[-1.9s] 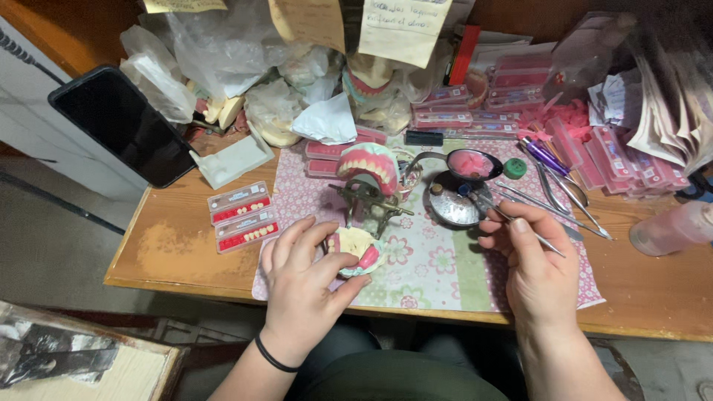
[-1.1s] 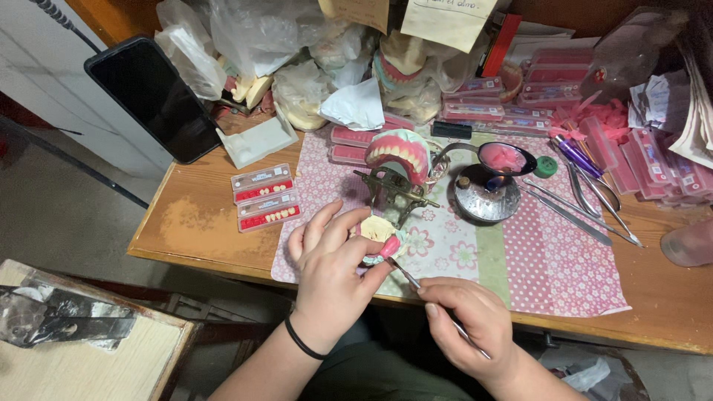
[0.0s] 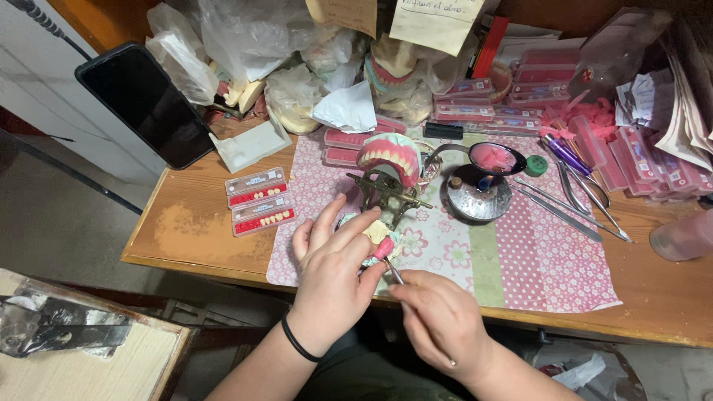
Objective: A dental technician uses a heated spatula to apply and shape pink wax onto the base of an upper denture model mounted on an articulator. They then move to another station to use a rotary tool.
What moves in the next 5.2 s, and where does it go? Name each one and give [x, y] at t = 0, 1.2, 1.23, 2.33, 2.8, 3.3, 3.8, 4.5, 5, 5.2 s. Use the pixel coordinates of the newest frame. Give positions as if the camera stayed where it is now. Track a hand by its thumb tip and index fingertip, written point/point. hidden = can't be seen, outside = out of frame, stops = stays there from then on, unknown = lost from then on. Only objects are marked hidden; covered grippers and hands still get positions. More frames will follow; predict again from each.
metal wax spatula: [418, 310] [440, 300] [440, 300] [451, 234] [449, 282] [446, 275] [445, 278] [444, 268] [637, 184] [682, 132]
small piece of pink wax: [384, 247] [385, 247] [386, 247] [382, 246] [384, 243] [381, 239] [351, 221] [388, 252] [575, 148] hidden
left hand: [383, 265]/[367, 262] [391, 256]/[376, 253] [390, 257]/[376, 254] [389, 263]/[373, 244] [389, 260]/[368, 252] [381, 242]/[368, 250] [352, 228]/[342, 237] [392, 252]/[379, 248] [380, 245]/[370, 245] [373, 244]/[373, 246]
right hand: [408, 301]/[395, 290] [436, 296]/[414, 285] [434, 297]/[414, 286] [423, 228]/[410, 245] [438, 271]/[420, 275] [435, 264]/[417, 274] [433, 267]/[414, 276] [410, 273]/[409, 260] [591, 153]/[614, 164] [640, 113]/[662, 107]

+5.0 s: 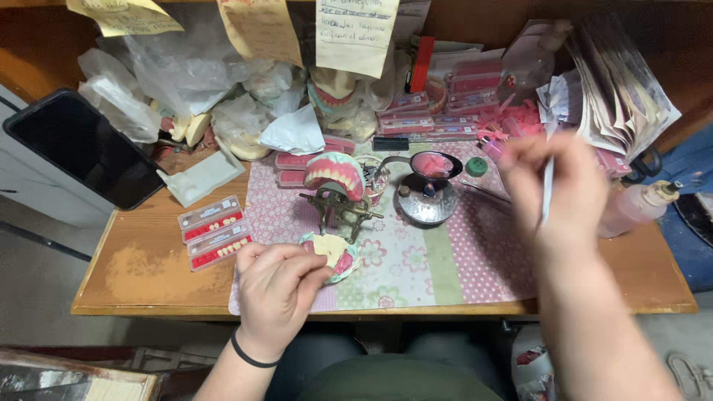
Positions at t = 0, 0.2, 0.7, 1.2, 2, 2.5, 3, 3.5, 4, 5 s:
metal wax spatula: [548, 178] [578, 129] [463, 249] [391, 310] [384, 318] [397, 306] [388, 305] [373, 317] [417, 279] [519, 200]
left hand: [331, 263]/[323, 264] [325, 263]/[325, 266] [341, 279]/[329, 263] [339, 276]/[329, 269] [339, 276]/[328, 272] [341, 279]/[329, 271] [337, 278]/[329, 271] [337, 282]/[327, 273] [342, 285]/[321, 276] [345, 284]/[328, 273]
right hand: [509, 155]/[527, 163] [543, 116]/[559, 110] [442, 248]/[439, 238] [372, 308]/[381, 305] [370, 318]/[377, 314] [381, 302]/[391, 304] [371, 301]/[379, 304] [358, 308]/[364, 309] [391, 267]/[390, 272] [517, 187]/[493, 184]

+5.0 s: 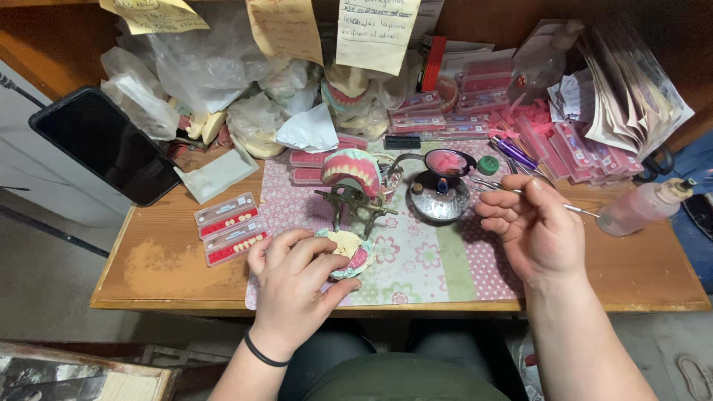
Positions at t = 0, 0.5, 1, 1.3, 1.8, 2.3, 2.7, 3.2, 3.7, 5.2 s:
metal wax spatula: [533, 197] [522, 199] [493, 206] [524, 140] [522, 222] [499, 221] [505, 223] stops
articulator with upper and lower denture models: [353, 206] [354, 205] [354, 205] [352, 204] [354, 207] [358, 214] [357, 203] [338, 188] [338, 184] [363, 217]
plastic squeeze-bottle torch with pink liquid: [642, 207] [642, 207] [642, 207] [642, 207] [642, 207] [642, 207] [645, 207] [435, 267] [415, 272] [651, 223]
left hand: [361, 278]/[344, 268] [362, 278]/[345, 267] [362, 280]/[346, 265] [362, 282]/[344, 267] [336, 211]/[287, 145] [367, 198]/[365, 158] [354, 180]/[349, 157] [329, 164]/[311, 140] [326, 162]/[308, 137] [362, 198]/[351, 163]
right hand: [530, 184]/[506, 182] [528, 173]/[522, 177] [482, 211]/[490, 193] [482, 163]/[514, 147] [528, 224]/[516, 215] [497, 222]/[496, 215] [621, 215]/[681, 190] [415, 293]/[437, 243] [393, 292]/[416, 251] [603, 229]/[611, 232]

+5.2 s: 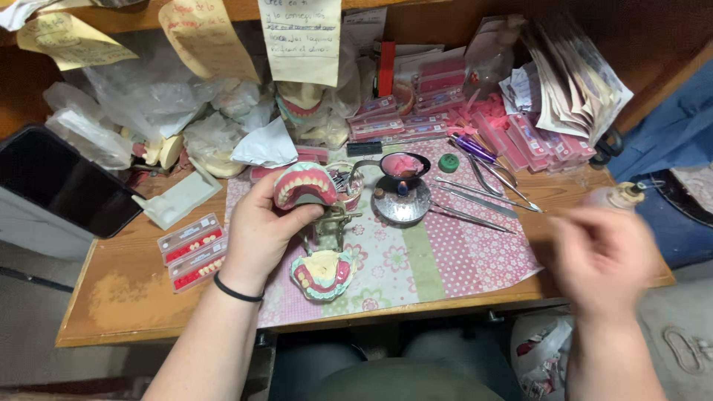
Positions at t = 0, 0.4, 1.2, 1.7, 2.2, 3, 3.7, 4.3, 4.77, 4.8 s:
articulator with upper and lower denture models: [323, 228] [318, 221] [319, 223] [316, 225] [316, 225] [316, 225] [293, 228] stops
flat-handled steel scalpel: [481, 202] [481, 202] [481, 202] [481, 202] [481, 201] [397, 274] [330, 280] [332, 285] stops
left hand: [322, 209]/[308, 175] [319, 214]/[295, 171] [309, 229]/[276, 186] [306, 230]/[274, 187] [287, 241]/[261, 223] [337, 307]/[323, 288] [322, 305]/[305, 292] stops
right hand: [561, 216]/[568, 218] [497, 209]/[490, 201] [470, 177]/[477, 156] [458, 153]/[483, 137] [511, 219]/[507, 205] [412, 278]/[408, 262] [333, 296]/[359, 288] [337, 296]/[359, 298] stops

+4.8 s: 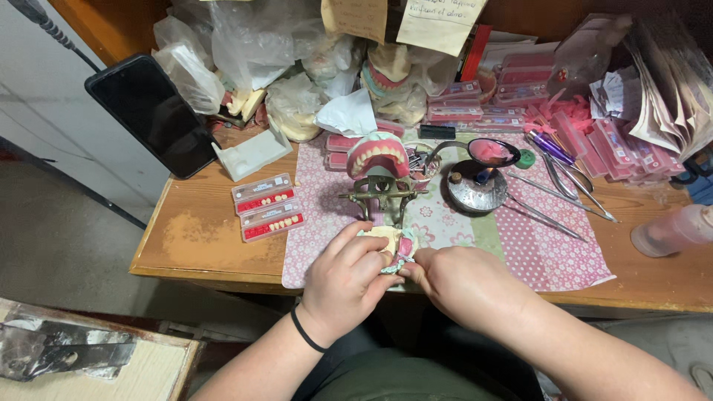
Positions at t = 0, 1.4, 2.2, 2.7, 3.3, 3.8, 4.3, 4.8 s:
metal wax spatula: [546, 218] [546, 218] [546, 218] [546, 218] [546, 218] [544, 214] [571, 194] [531, 197]
articulator with upper and lower denture models: [380, 196] [372, 193] [384, 194] [387, 194] [400, 193] [390, 197] [394, 195] [388, 193]
flat-handled steel scalpel: [405, 258] [399, 254] [487, 272] [539, 282] hidden hidden hidden [611, 222]
left hand: [402, 274]/[389, 260] [399, 269]/[384, 255] [399, 279]/[388, 242] [397, 281]/[374, 226] [405, 193]/[360, 126] [398, 166]/[388, 137] [396, 165]/[386, 131] [391, 174]/[364, 118]
right hand: [407, 270]/[423, 273] [398, 265]/[415, 287] [465, 290]/[477, 280] [521, 301]/[558, 288] [592, 223]/[584, 197] [559, 219]/[563, 216] [561, 215]/[568, 183] [486, 220]/[525, 180]

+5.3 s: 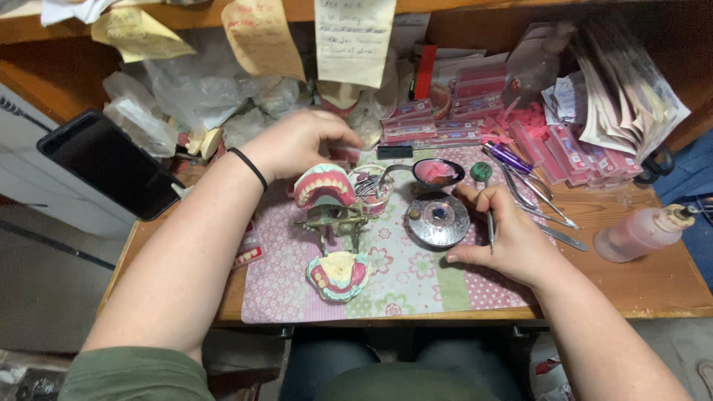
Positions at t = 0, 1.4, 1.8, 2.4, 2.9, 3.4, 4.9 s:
metal wax spatula: [490, 223] [487, 226] [484, 227] [493, 216] [499, 213] [495, 214] [438, 238]
articulator with upper and lower denture models: [332, 223] [332, 223] [332, 223] [331, 229] [334, 230] [336, 251] [355, 289]
left hand: [346, 168]/[360, 146] [362, 187]/[388, 162] [353, 181]/[386, 142] [338, 221]/[305, 157] [350, 205]/[324, 173] [347, 213]/[316, 181] [372, 242]/[365, 220]
right hand: [447, 256]/[481, 209] [443, 255]/[477, 211] [442, 252]/[477, 212] [482, 210]/[477, 207] [507, 205]/[481, 206] [511, 203]/[479, 209] [442, 234]/[430, 237]

